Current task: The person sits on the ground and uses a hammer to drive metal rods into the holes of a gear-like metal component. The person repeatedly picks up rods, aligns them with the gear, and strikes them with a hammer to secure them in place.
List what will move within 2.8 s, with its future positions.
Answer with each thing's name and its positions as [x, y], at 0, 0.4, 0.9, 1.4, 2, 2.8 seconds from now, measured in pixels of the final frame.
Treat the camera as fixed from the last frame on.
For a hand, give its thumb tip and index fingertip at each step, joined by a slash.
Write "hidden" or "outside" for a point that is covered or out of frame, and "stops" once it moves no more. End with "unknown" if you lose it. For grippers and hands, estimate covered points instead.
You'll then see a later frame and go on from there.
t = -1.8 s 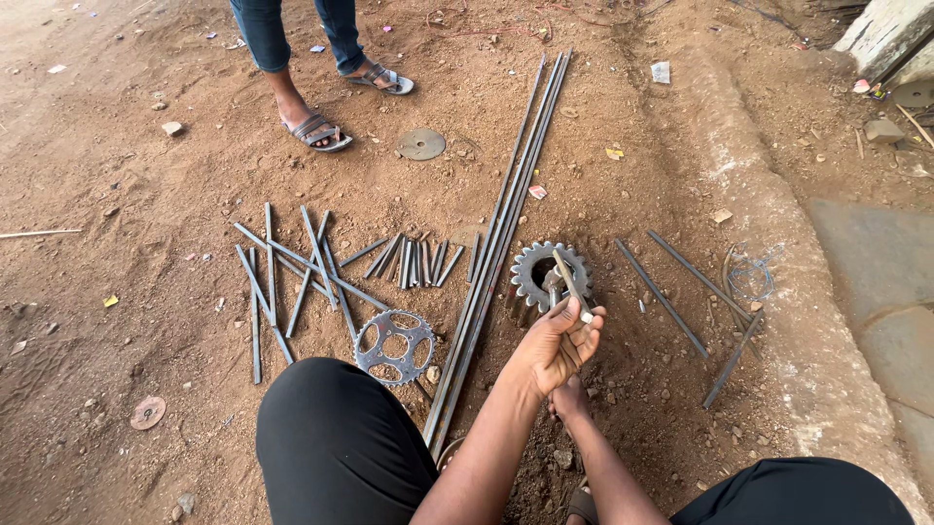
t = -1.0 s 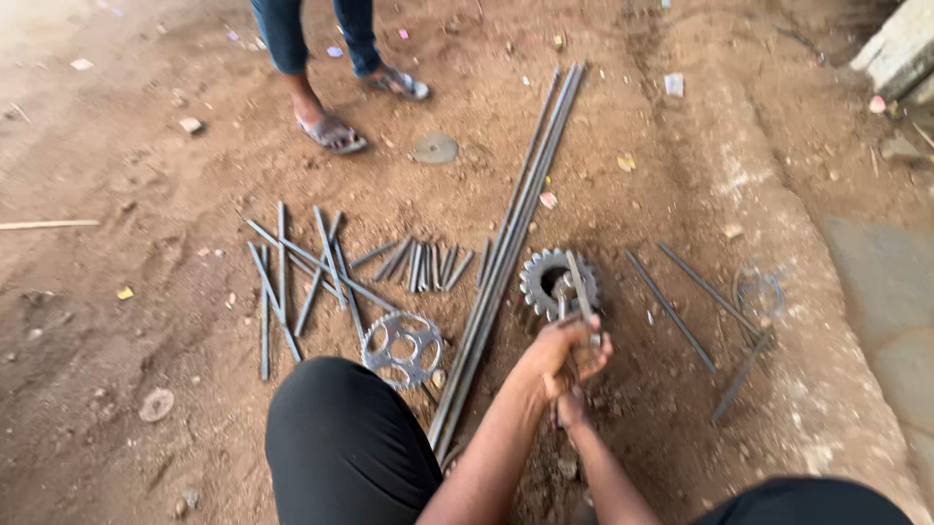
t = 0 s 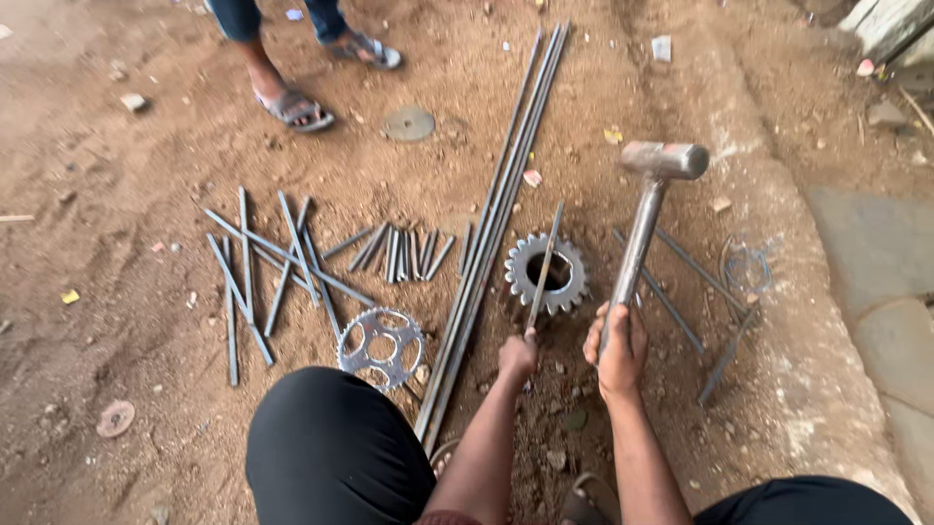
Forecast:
steel hammer: [641, 233] [589, 278] [599, 276] [578, 322] [572, 373] [570, 383]
short square metal rod: [543, 274] [545, 274] [545, 268] [528, 272] [567, 312] [576, 304]
left hand: [533, 330]/[524, 351] [535, 322]/[526, 342] [533, 318]/[526, 337] [519, 327]/[515, 340] [569, 326]/[576, 332] [572, 315]/[594, 323]
right hand: [620, 313]/[599, 322] [578, 333]/[567, 343] [588, 342]/[579, 356] [572, 357]/[570, 383] [565, 403]/[565, 420] [563, 401]/[560, 420]

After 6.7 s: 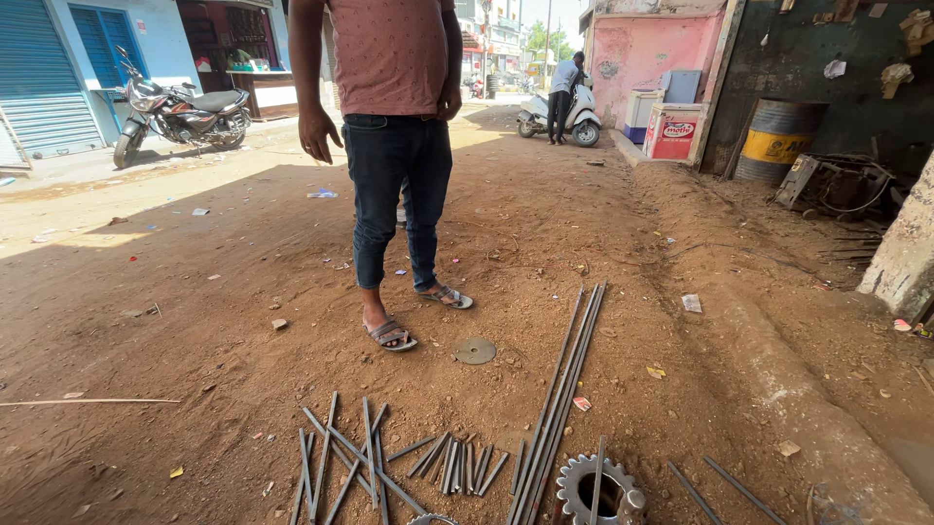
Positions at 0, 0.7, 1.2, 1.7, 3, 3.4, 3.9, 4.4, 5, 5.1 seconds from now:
steel hammer: hidden hidden [642, 518] outside outside outside outside outside outside outside
short square metal rod: hidden hidden [596, 497] outside outside [613, 517] [616, 509] outside outside outside

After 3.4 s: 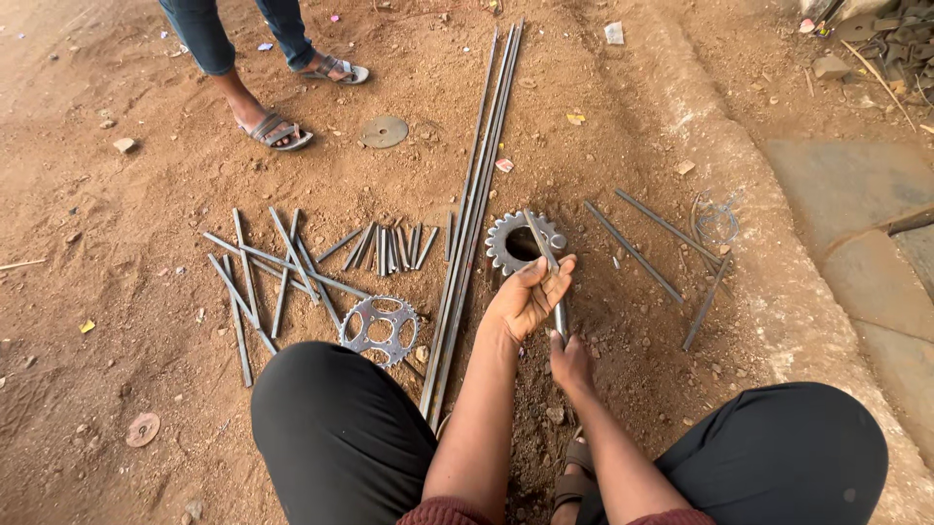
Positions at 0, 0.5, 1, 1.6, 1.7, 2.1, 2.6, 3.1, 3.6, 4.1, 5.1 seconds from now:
steel hammer: [560, 311] [561, 314] [579, 249] [549, 292] [551, 297] [555, 314] [557, 317] [553, 308] [583, 298] [589, 248] [558, 340]
short square metal rod: [543, 248] [543, 242] [530, 265] [518, 270] [518, 268] [539, 247] [547, 238] [542, 225] [558, 283] [534, 300] [551, 268]
left hand: [546, 245]/[568, 243] [551, 265]/[562, 263] [535, 314]/[540, 333] [521, 319]/[528, 336] [524, 317]/[525, 334] [543, 268]/[557, 271] [545, 248]/[558, 263] [542, 237]/[556, 246] [541, 283]/[545, 299] [530, 348]/[526, 370] [548, 274]/[579, 289]
right hand: [553, 327]/[557, 346] [549, 324]/[553, 341] [566, 289]/[564, 314] [548, 332]/[554, 349] [547, 333]/[552, 354] [546, 331]/[548, 349] [545, 327]/[551, 347] [539, 315]/[547, 334] [515, 276]/[520, 296] [576, 301]/[579, 309] [546, 341]/[552, 359]

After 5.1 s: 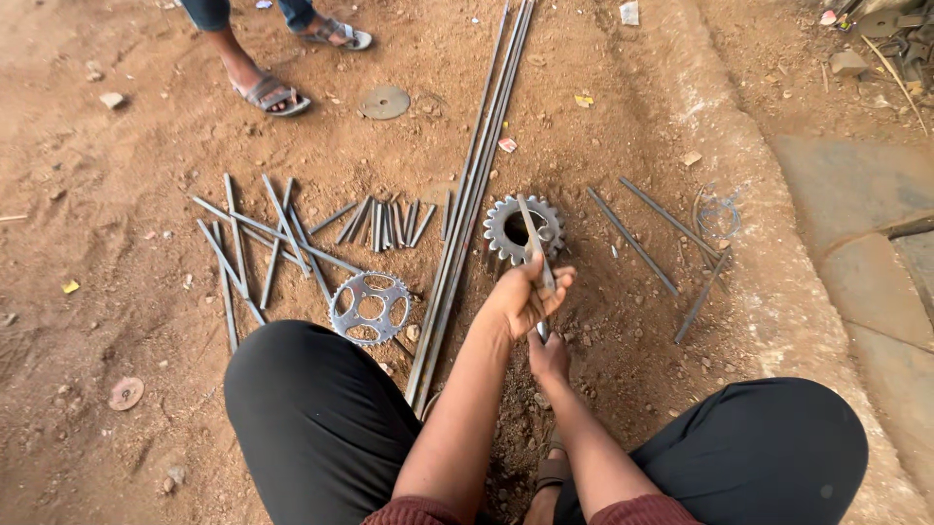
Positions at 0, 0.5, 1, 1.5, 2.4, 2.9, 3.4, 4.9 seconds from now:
steel hammer: [541, 318] [544, 313] [545, 273] [570, 217] [551, 261] [555, 312] [555, 319] [581, 213]
short square metal rod: [536, 245] [540, 223] [526, 241] [518, 253] [517, 250] [551, 233] [549, 232] [525, 250]
left hand: [533, 251]/[563, 268] [539, 233]/[560, 245] [544, 297]/[541, 295] [512, 312]/[511, 328] [509, 301]/[521, 319] [552, 247]/[564, 260] [547, 243]/[560, 253] [516, 307]/[511, 327]
right hand: [529, 318]/[535, 337] [531, 317]/[535, 339] [537, 313]/[539, 337] [552, 267]/[551, 282] [539, 293]/[538, 317] [544, 308]/[547, 336] [545, 319]/[545, 340] [564, 270]/[558, 283]

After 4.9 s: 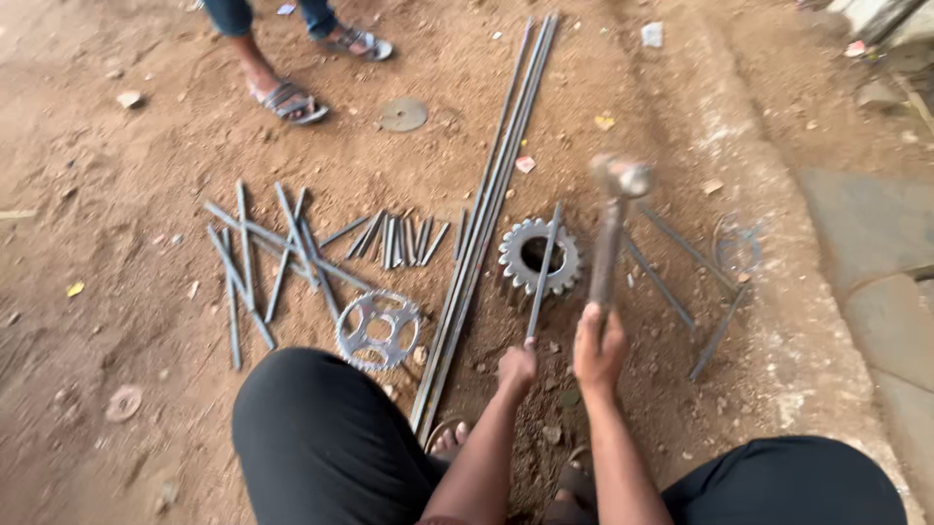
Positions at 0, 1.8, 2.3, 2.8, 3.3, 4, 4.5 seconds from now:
steel hammer: [609, 248] [626, 275] [592, 295] [563, 312] [543, 335] [553, 354] [556, 355]
short square metal rod: [543, 277] [553, 257] [550, 251] [532, 265] [529, 282] [569, 276] [568, 279]
left hand: [532, 336]/[525, 356] [529, 235]/[519, 216] [541, 244]/[537, 224] [508, 280]/[497, 259] [530, 314]/[530, 324] [562, 280]/[582, 285] [568, 285]/[575, 286]

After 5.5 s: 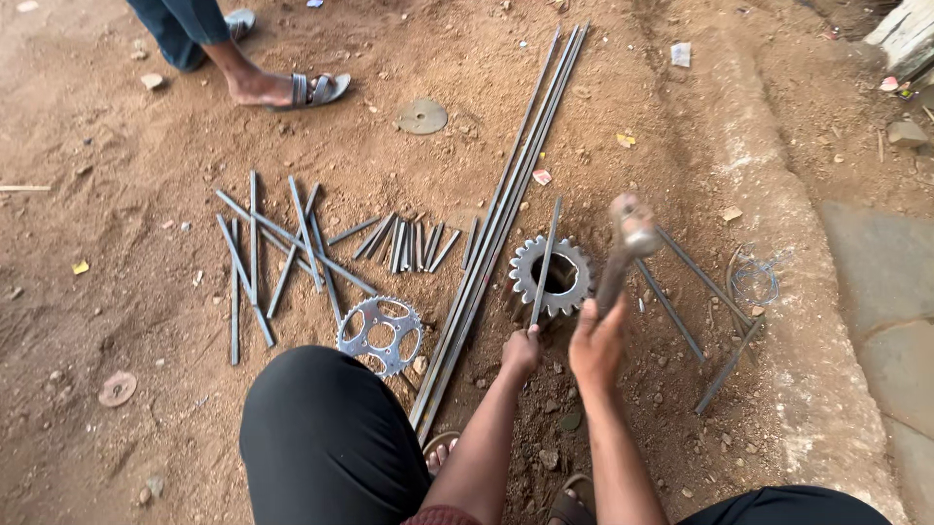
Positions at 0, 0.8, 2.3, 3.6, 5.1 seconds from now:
steel hammer: [616, 271] [574, 337] [572, 363] [591, 284] [571, 333]
short square metal rod: [543, 271] [573, 292] [579, 287] [538, 303] [554, 326]
left hand: [537, 320]/[536, 337] [565, 311]/[591, 322] [581, 306]/[593, 312] [528, 365]/[523, 394] [549, 366]/[565, 383]
right hand: [592, 303]/[619, 285] [564, 355]/[586, 358] [563, 370]/[573, 374] [576, 320]/[575, 336] [565, 361]/[569, 369]

